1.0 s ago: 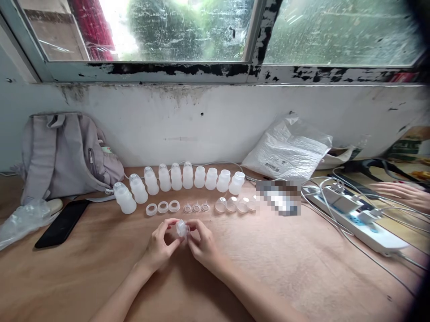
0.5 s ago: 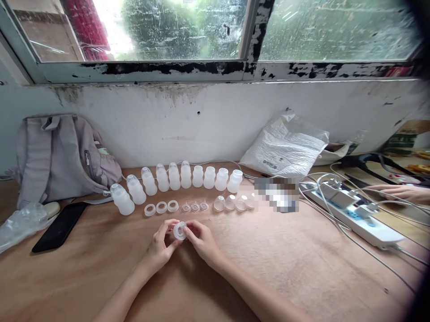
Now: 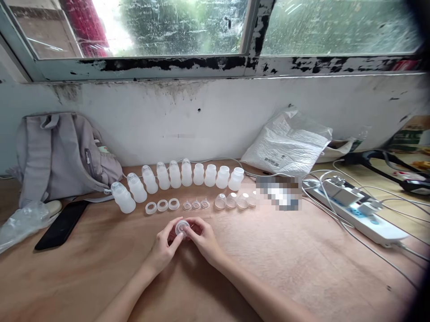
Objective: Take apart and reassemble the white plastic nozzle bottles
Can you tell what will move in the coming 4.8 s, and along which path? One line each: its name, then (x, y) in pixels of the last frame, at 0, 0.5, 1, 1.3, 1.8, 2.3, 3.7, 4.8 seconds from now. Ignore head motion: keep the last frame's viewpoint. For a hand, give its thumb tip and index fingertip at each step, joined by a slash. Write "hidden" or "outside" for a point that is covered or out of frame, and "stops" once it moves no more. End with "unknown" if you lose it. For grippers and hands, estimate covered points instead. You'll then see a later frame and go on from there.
white screw ring with clear nozzle: (182, 229) (182, 229) (184, 230) (184, 233) (186, 228) (177, 230) (166, 226) (175, 217)
white plastic bottle body: (199, 174) (199, 174) (199, 174) (199, 174) (199, 174) (199, 174) (196, 175) (196, 221)
left hand: (182, 234)/(183, 219) (179, 233)/(183, 222) (183, 239)/(186, 226) (183, 240)/(186, 229) (185, 236)/(187, 224) (176, 227)/(180, 228) (163, 216)/(163, 229) (171, 219)/(172, 216)
right hand: (185, 228)/(183, 223) (184, 230)/(183, 230) (188, 232)/(189, 231) (188, 232)/(189, 230) (188, 228)/(189, 225) (180, 234)/(180, 229) (196, 177)/(195, 168) (194, 235)/(196, 214)

